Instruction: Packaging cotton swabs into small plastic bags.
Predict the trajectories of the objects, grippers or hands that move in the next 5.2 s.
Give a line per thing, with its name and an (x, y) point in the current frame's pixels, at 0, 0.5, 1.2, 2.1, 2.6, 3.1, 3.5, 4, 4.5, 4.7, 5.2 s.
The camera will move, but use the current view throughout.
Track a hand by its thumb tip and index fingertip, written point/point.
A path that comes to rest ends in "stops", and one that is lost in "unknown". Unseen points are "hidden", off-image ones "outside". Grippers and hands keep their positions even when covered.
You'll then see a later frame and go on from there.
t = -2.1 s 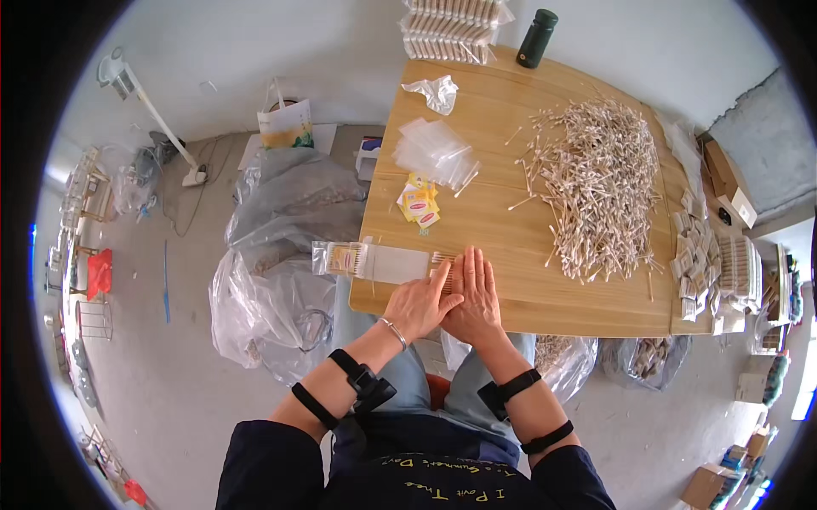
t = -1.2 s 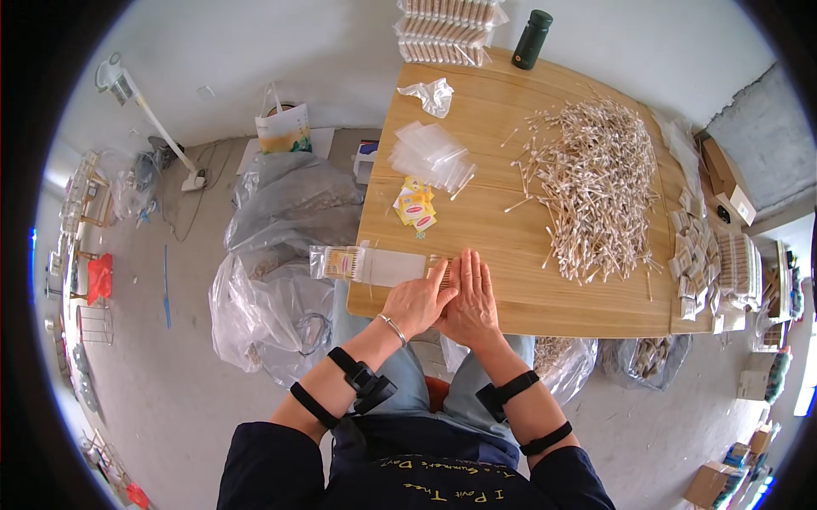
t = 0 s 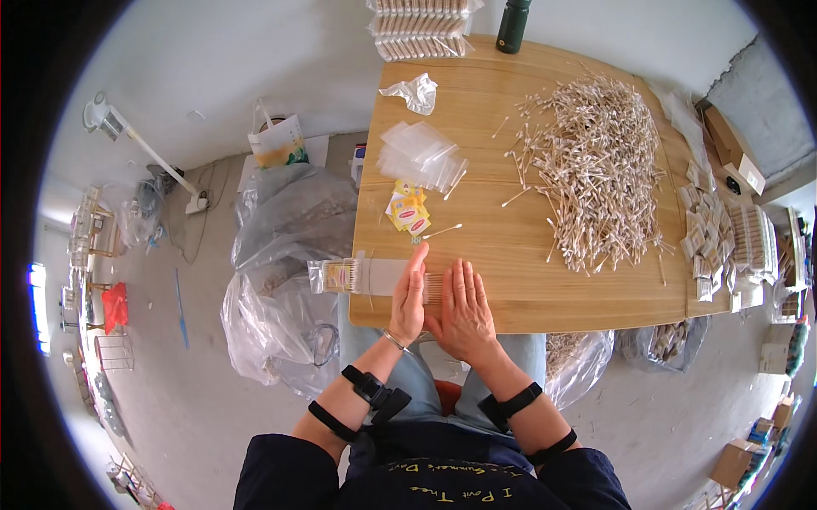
small clear plastic bag with yellow label: (333, 275) (333, 275) (333, 275) (333, 275) (342, 274) (356, 277) (343, 275) (345, 276) (351, 276) (349, 274) (343, 275)
bunch of aligned cotton swabs: (434, 286) (418, 279) (390, 278) (389, 278) (387, 276) (380, 277) (383, 277) (368, 277) (360, 276) (359, 274) (352, 275)
right hand: (423, 319)/(452, 271) (411, 307)/(437, 268) (383, 298)/(405, 258) (385, 300)/(404, 261) (383, 304)/(403, 262) (363, 305)/(384, 263) (386, 268)/(412, 233) (371, 266)/(387, 232) (361, 263)/(366, 232) (384, 251)/(384, 227) (367, 264)/(362, 235)

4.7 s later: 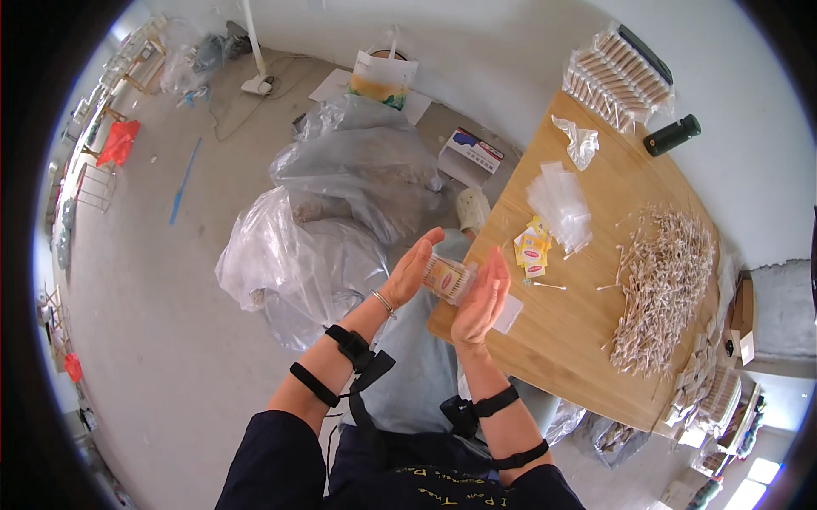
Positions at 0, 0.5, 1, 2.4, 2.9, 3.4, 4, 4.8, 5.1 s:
small clear plastic bag with yellow label: (446, 278) (438, 276) (429, 269) (432, 271) (434, 272) (428, 274) (429, 271) (428, 265) (407, 252)
bunch of aligned cotton swabs: (451, 280) (443, 278) (435, 272) (433, 272) (433, 272) (427, 274) (428, 270) (426, 275) (425, 277)
left hand: (427, 244)/(439, 231) (413, 253)/(396, 234) (440, 275)/(437, 275) (441, 280)/(440, 271) (433, 266)/(433, 256) (438, 280)/(436, 269) (432, 274)/(430, 272) (439, 256)/(437, 267) (414, 242)/(412, 251)
right hand: (499, 280)/(499, 251) (464, 276)/(475, 246) (458, 274)/(462, 248) (454, 265)/(457, 249) (454, 263)/(459, 249) (447, 262)/(453, 249) (451, 266)/(457, 251) (444, 268)/(466, 242) (416, 261)/(450, 230)

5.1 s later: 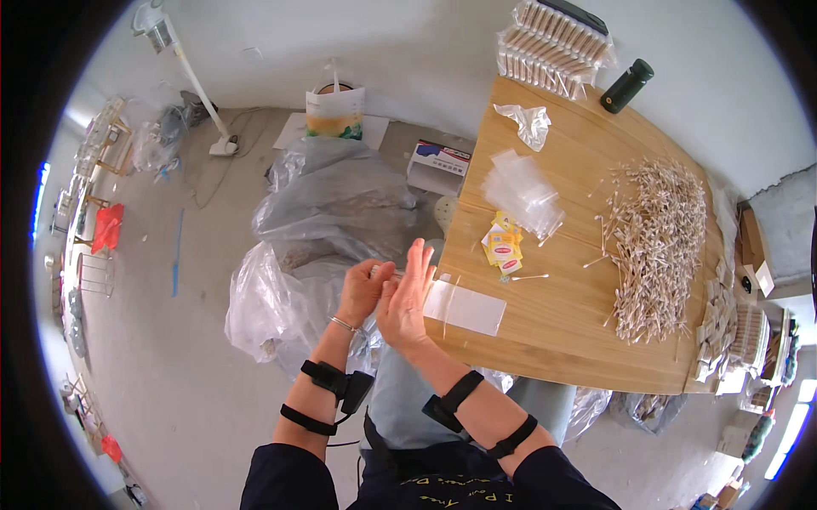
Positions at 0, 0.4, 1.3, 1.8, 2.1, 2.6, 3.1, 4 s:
small clear plastic bag with yellow label: (383, 277) (396, 301) (500, 363) (551, 390) (548, 386) (543, 380) (549, 381) (538, 347)
bunch of aligned cotton swabs: (403, 297) (399, 301) (501, 363) (551, 390) (548, 386) (543, 380) (540, 374) (537, 349)
left hand: (390, 265)/(392, 274) (389, 282)/(390, 288) (537, 389)/(557, 370) (556, 414)/(564, 398) (557, 406)/(563, 390) (546, 401)/(555, 383) (544, 396)/(554, 380) (538, 352)/(542, 341)
right hand: (393, 284)/(416, 246) (441, 257)/(412, 253) (536, 370)/(540, 360) (573, 370)/(546, 363) (560, 393)/(566, 385) (559, 395)/(566, 394) (574, 394)/(585, 385) (545, 353)/(550, 343)

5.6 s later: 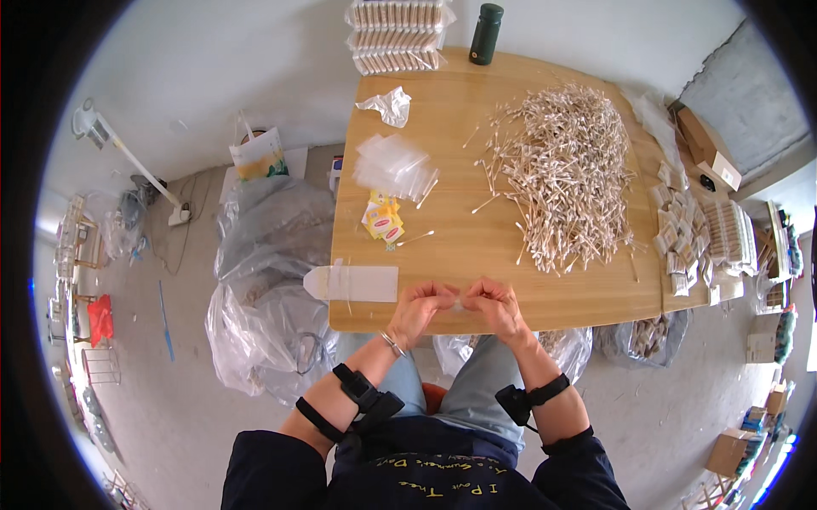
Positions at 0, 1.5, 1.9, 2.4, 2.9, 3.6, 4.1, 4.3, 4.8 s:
small clear plastic bag with yellow label: (457, 302) (456, 301) (457, 300) (456, 303) (457, 302) (450, 313) (445, 313) (450, 320) (461, 332)
bunch of aligned cotton swabs: hidden hidden hidden hidden hidden (449, 317) (444, 316) (450, 324) (461, 335)

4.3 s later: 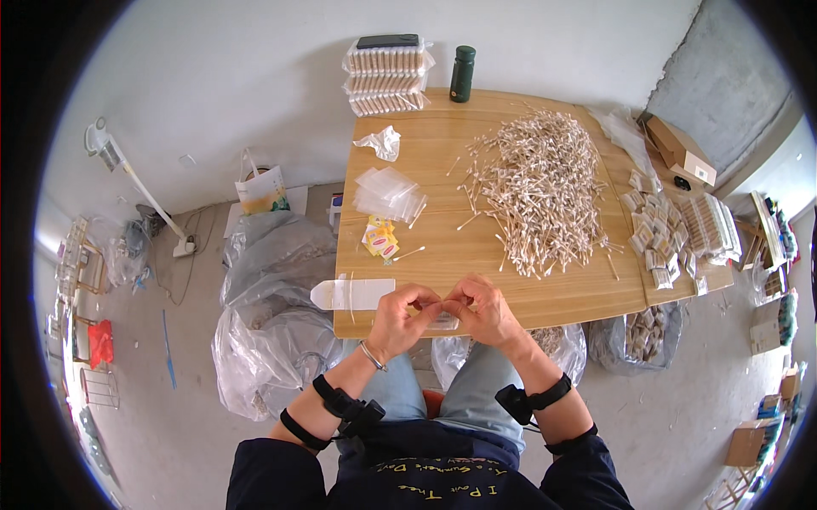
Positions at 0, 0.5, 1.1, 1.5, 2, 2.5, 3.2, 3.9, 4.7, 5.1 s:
small clear plastic bag with yellow label: (442, 317) (452, 329) (447, 315) (445, 307) (447, 308) (443, 310) (449, 310) (449, 310) (463, 337) (461, 334)
bunch of aligned cotton swabs: (442, 321) (452, 331) (447, 317) (445, 308) (447, 308) (443, 311) hidden hidden (462, 338) (461, 334)
left hand: (438, 307)/(436, 301) (440, 297)/(443, 305) (448, 308)/(449, 297) (442, 311)/(440, 297) (440, 315)/(436, 299) (444, 313)/(442, 300) (441, 311)/(444, 308) (430, 316)/(443, 309) (466, 353)/(471, 327) (472, 353)/(471, 328)
right hand: (447, 307)/(451, 299) (458, 291)/(460, 301) (453, 294)/(455, 296) (450, 315)/(451, 299) (450, 315)/(454, 297) (452, 316)/(454, 304) (449, 311)/(454, 308) (464, 313)/(459, 304) (457, 312)/(447, 315) (460, 320)/(446, 325)

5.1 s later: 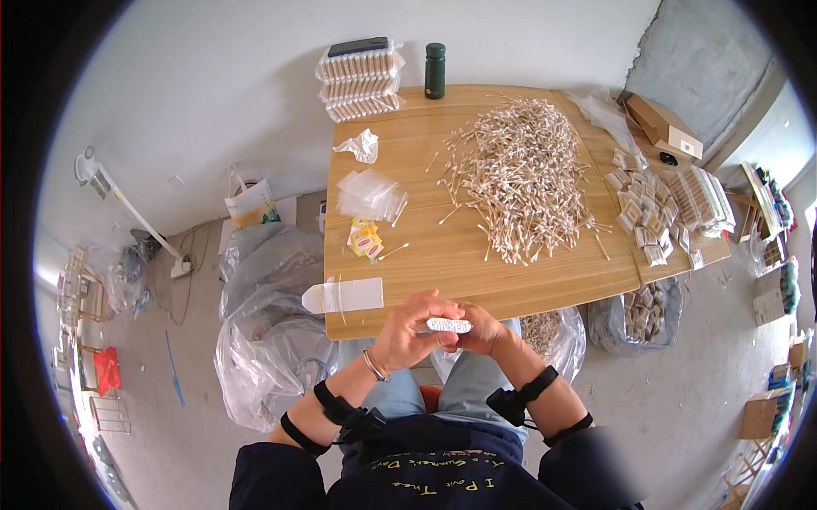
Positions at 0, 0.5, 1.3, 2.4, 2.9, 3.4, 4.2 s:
small clear plastic bag with yellow label: (448, 325) (448, 330) (448, 332) (449, 335) (450, 331) (450, 322) (435, 305)
bunch of aligned cotton swabs: (448, 325) (448, 330) (448, 332) (449, 335) (450, 333) (450, 324) (436, 306)
left hand: (459, 343)/(456, 318) (466, 347)/(464, 325) (456, 352)/(457, 326) (464, 357)/(462, 329) (453, 352)/(455, 325) (444, 342)/(444, 314) (433, 313)/(429, 295)
right hand: (446, 312)/(433, 318) (440, 313)/(425, 316) (441, 310)/(430, 317) (440, 308)/(432, 314) (444, 308)/(433, 313) (446, 295)/(441, 303) (440, 316)/(438, 293)

